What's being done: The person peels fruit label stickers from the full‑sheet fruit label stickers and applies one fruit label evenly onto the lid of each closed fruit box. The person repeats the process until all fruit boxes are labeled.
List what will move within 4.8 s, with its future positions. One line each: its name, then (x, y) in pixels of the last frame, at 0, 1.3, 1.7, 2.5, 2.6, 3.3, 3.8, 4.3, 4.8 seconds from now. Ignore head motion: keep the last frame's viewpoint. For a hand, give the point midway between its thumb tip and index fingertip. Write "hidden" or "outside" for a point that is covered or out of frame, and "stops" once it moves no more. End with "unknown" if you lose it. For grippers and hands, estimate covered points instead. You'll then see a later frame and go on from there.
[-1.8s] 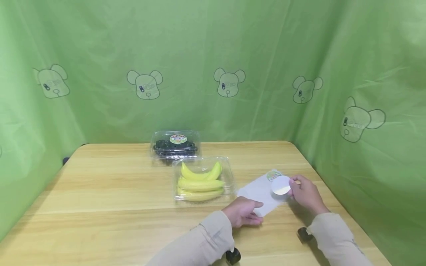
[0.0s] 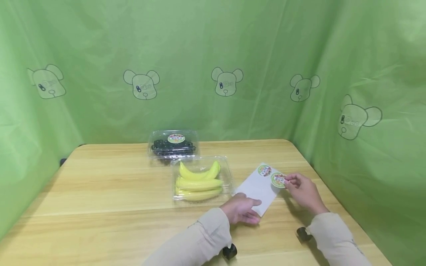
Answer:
round colorful fruit label: (280, 180) (277, 177) (274, 175) (263, 172) (262, 172) (254, 170) (248, 169) (240, 169) (231, 166)
left hand: (262, 199) (267, 181) (267, 176) (263, 171) (263, 171) (257, 166) (254, 166) (243, 164) (234, 163)
right hand: (294, 180) (294, 176) (291, 174) (279, 170) (278, 170) (270, 167) (264, 165) (255, 165) (247, 163)

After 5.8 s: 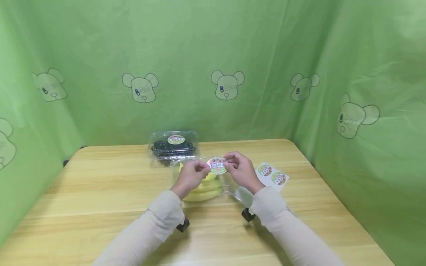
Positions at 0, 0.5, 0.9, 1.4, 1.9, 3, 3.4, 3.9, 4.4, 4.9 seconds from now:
round colorful fruit label: (217, 166) (212, 167) (208, 166) (205, 166) (204, 169) stops
left hand: (220, 169) (217, 169) (212, 168) (209, 167) stops
right hand: (234, 160) (230, 161) (226, 161) (222, 161) (221, 165) (218, 167) stops

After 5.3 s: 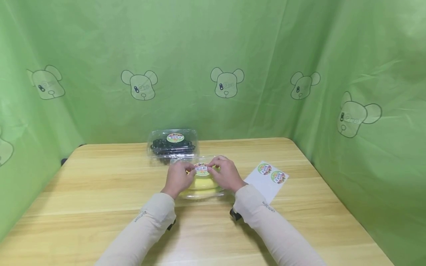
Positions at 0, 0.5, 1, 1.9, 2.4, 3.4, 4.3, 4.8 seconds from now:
round colorful fruit label: (202, 169) (202, 169) (203, 168) (203, 168) (202, 167) (204, 166) (211, 160) (216, 158)
clear plastic box of bananas: (200, 179) (200, 179) (200, 179) (200, 179) (201, 179) (202, 177) (209, 172) (214, 170)
left hand: (206, 169) (207, 169) (209, 168) (177, 170) (183, 175) (185, 175) (194, 169) (197, 165)
right hand: (218, 168) (218, 168) (218, 165) (245, 168) (238, 171) (241, 169) (249, 164) (253, 161)

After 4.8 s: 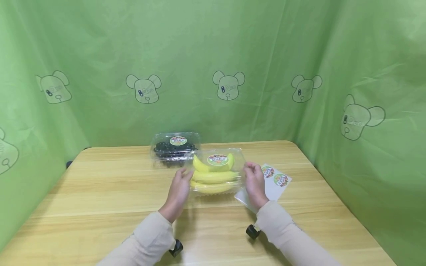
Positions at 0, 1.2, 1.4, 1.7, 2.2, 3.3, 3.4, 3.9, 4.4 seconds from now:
round colorful fruit label: (218, 160) (227, 152) (228, 152) (230, 150) (232, 146) (233, 143) stops
clear plastic box of bananas: (216, 172) (224, 164) (226, 163) (227, 161) (229, 158) (229, 153) stops
left hand: (199, 167) (207, 157) (207, 157) (210, 156) (213, 154) (216, 155) stops
right hand: (256, 164) (265, 157) (265, 157) (267, 156) (268, 152) stops

